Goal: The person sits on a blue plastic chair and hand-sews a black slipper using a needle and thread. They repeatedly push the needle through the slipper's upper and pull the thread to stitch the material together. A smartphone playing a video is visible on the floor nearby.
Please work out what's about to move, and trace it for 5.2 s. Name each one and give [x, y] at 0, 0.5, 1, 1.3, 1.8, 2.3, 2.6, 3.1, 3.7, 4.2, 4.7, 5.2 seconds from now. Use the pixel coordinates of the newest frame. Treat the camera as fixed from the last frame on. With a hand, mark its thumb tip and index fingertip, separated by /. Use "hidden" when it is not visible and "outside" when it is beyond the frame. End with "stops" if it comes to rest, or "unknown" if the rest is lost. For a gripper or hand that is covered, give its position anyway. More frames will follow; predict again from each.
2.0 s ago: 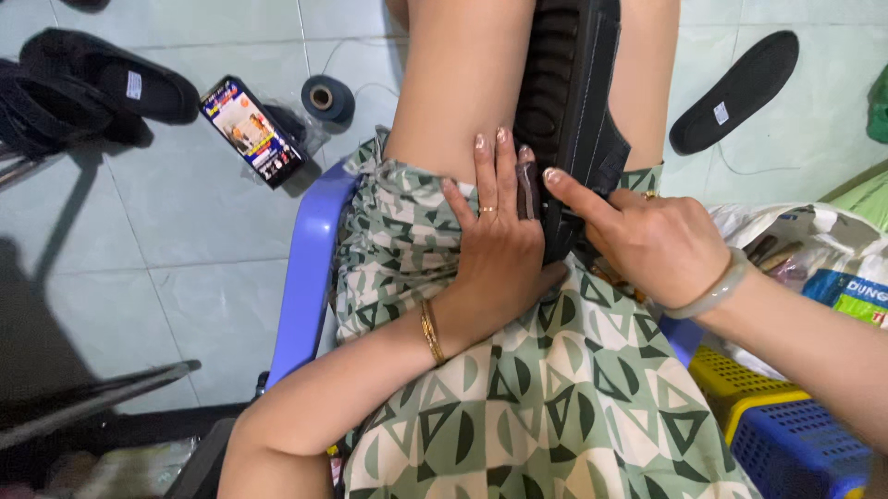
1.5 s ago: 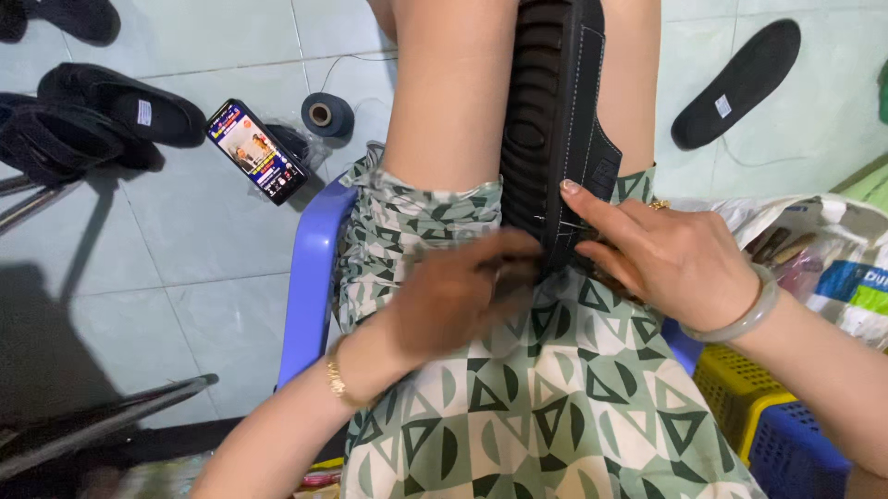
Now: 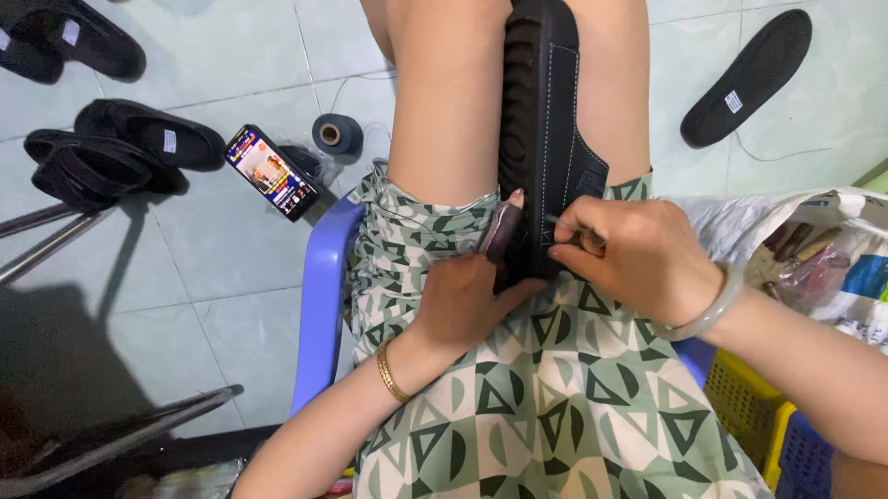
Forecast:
sewing awl needle with handle: [580, 236] [605, 244] [628, 251] [627, 252] [583, 229] [577, 239] [598, 225] [590, 226] [582, 226] [585, 227] [578, 231] [758, 252]
dark sewing thread: hidden [565, 245] [492, 93] [481, 92] [421, 198] [421, 198] [421, 198] [421, 198] [428, 202] [425, 188] [441, 195] [438, 195]
left hand: [541, 293]/[491, 293] [458, 321]/[433, 337] [465, 47]/[481, 87] [403, 27]/[413, 67] [317, 154]/[275, 150] [574, 292]/[504, 176] [568, 278]/[510, 177] [567, 276]/[515, 177] [487, 252]/[506, 225] [515, 224]/[517, 192] [519, 240]/[526, 205] [560, 262]/[537, 184]
right hand: [559, 255]/[567, 249] [655, 252]/[651, 221] [610, 262]/[614, 256] [606, 246]/[629, 269] [625, 250]/[585, 214] [605, 255]/[564, 219] [658, 213]/[563, 213] [612, 219]/[542, 191] [583, 249]/[574, 192] [577, 246]/[566, 195] [576, 249]/[561, 194] [719, 283]/[673, 215]

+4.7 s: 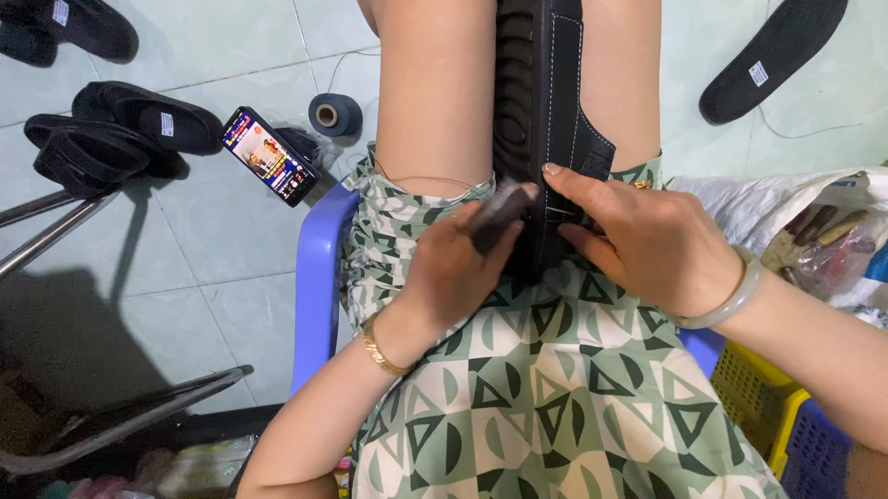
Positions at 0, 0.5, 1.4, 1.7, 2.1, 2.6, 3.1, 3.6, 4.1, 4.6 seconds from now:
black slipper with white stitching: [545, 128] [547, 125] [545, 118] [545, 118] [545, 118] [545, 118] [540, 120] [549, 118] [551, 101] [550, 108]
sewing awl needle with handle: [574, 218] [770, 242] hidden hidden [656, 208] [672, 183] [573, 208] [564, 200] [555, 193] [579, 200]
dark sewing thread: [430, 179] [428, 179] [624, 191] [573, 132] [479, 25] [438, 115] [396, 178] [396, 178] [396, 178] hidden
left hand: [511, 228]/[519, 190] [554, 251]/[528, 169] [455, 303]/[413, 308] [441, 207]/[448, 250] outside outside [543, 278]/[476, 186] [561, 272]/[504, 159] [565, 272]/[505, 164] [510, 298]/[513, 297]
right hand: [573, 237]/[557, 178] [725, 275]/[678, 200] [708, 212]/[695, 167] [748, 198]/[730, 184] [628, 218]/[637, 222] [651, 193]/[654, 182] [608, 234]/[559, 195] [659, 205]/[557, 183] [584, 204]/[535, 159] [589, 226]/[573, 168]

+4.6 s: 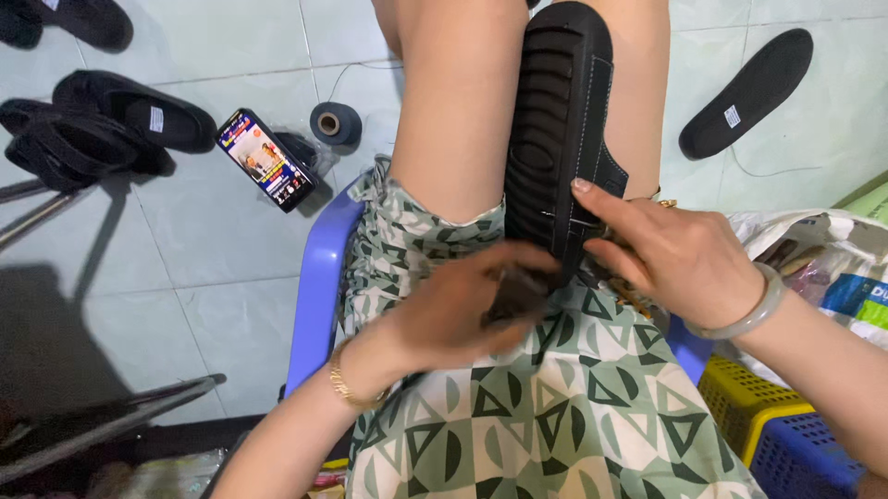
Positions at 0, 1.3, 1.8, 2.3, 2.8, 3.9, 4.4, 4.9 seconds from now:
black slipper with white stitching: [559, 139] [547, 146] [558, 142] [556, 145] [554, 143] [552, 148] [540, 137] [545, 142]
sewing awl needle with handle: [588, 226] [614, 219] [618, 243] [711, 207] [598, 247] [642, 236] [593, 116] [605, 140]
dark sewing thread: hidden [454, 210] [574, 225] [614, 229] [563, 230] [486, 82] [464, 145] [443, 207]
left hand: [529, 315]/[530, 314] [556, 285]/[505, 264] [580, 282]/[526, 270] [561, 282]/[523, 183] [566, 282]/[528, 191] outside [572, 271]/[515, 268] [547, 283]/[500, 291]
right hand: [595, 250]/[586, 196] [593, 241]/[581, 238] [585, 246]/[590, 245] [668, 201]/[672, 197] [585, 251]/[590, 236] [615, 228]/[635, 253] [548, 137]/[594, 26] [564, 180]/[586, 113]

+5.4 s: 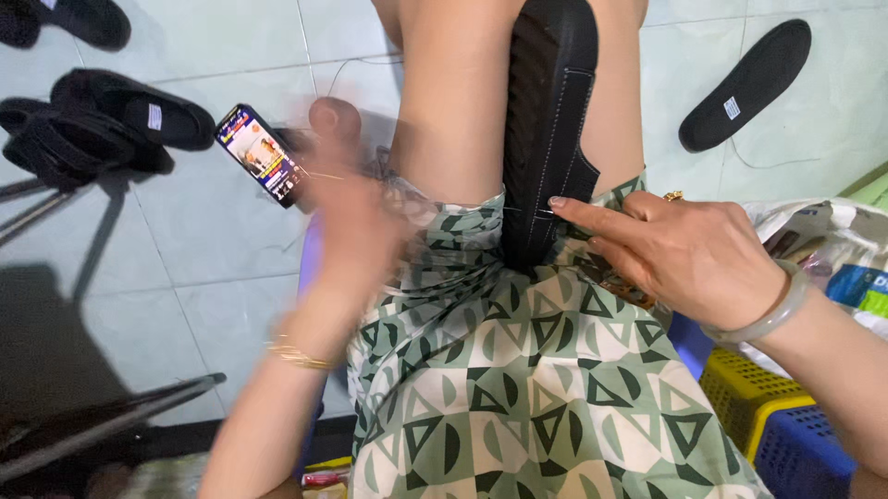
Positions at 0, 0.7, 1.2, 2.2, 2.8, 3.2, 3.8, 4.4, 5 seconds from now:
sewing awl needle with handle: [583, 229] [582, 229] [571, 210] [562, 204] [588, 209] [610, 214] [606, 214] [603, 215] [580, 212]
dark sewing thread: hidden hidden hidden hidden hidden [552, 223] [565, 218] [484, 103] [437, 172]
left hand: [418, 194]/[368, 126] [547, 267]/[497, 235] [554, 259]/[505, 221] [501, 213]/[494, 219] [556, 238]/[519, 186] [541, 277]/[487, 284] [495, 295]/[460, 316] outside [407, 156]/[345, 132]
right hand: [602, 244]/[563, 210] [602, 254]/[567, 208] [579, 234]/[559, 205] [574, 222]/[564, 167] [708, 279]/[675, 217] [581, 228]/[575, 220] [607, 242]/[602, 213] [574, 209]/[605, 228] [604, 235]/[573, 199]

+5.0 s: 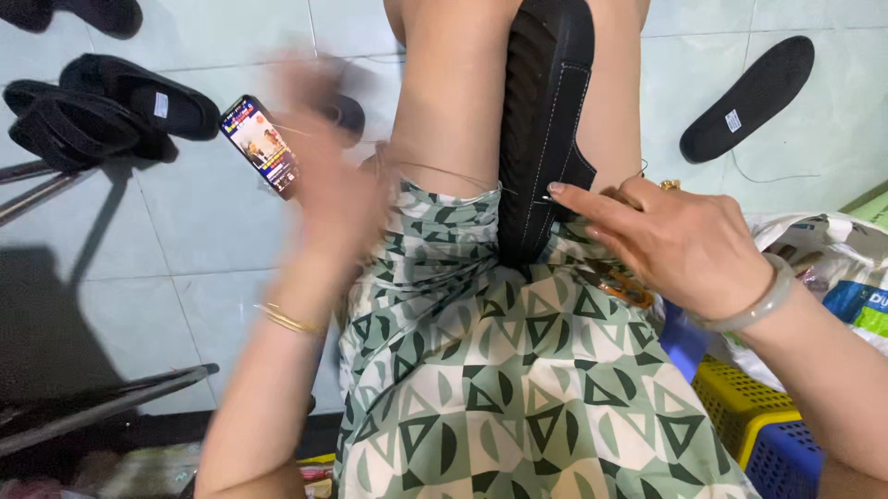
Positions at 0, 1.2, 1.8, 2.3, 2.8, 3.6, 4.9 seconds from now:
black slipper with white stitching: [545, 128] [555, 108] [548, 114] [553, 127] [548, 130] stops
sewing awl needle with handle: [572, 211] hidden [574, 200] [569, 199] hidden hidden [574, 188]
dark sewing thread: [444, 172] [444, 172] [476, 183] [509, 194] [562, 207] [565, 203] [469, 177]
left hand: [404, 149]/[345, 124] [545, 253]/[505, 207] [526, 289]/[512, 274] [491, 217]/[480, 216] [492, 229]/[472, 261] [467, 287]/[423, 292] [494, 200]/[499, 189]
right hand: [594, 234]/[565, 197] [575, 190]/[531, 160] [557, 219]/[573, 158] [562, 209]/[568, 158] [668, 259]/[640, 277] [671, 216]/[704, 221] [598, 220]/[567, 181]

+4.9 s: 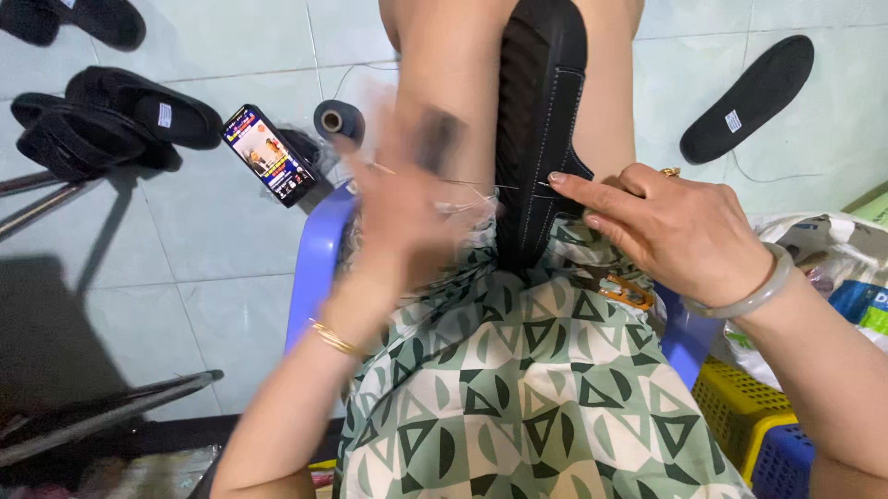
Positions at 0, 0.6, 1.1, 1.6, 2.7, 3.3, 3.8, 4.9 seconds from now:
black slipper with white stitching: [540, 132] [546, 129] [548, 111] [554, 123] [540, 132] stops
sewing awl needle with handle: [569, 193] [565, 197] [570, 191] [575, 185] hidden hidden [567, 205] [633, 204]
dark sewing thread: [465, 183] [465, 183] hidden hidden [574, 198] [548, 197] [528, 196] hidden
left hand: [489, 206]/[494, 195] [541, 259]/[499, 148] [553, 252]/[506, 220] [499, 208]/[475, 208] [500, 228]/[472, 259] [514, 283]/[492, 256] [520, 274]/[472, 299] unknown
right hand: [594, 224]/[561, 186] [594, 220]/[556, 186] [603, 189]/[533, 154] [584, 197]/[560, 147] [660, 246]/[636, 264] [546, 242]/[557, 220] [558, 206]/[564, 213] [606, 196]/[613, 207]

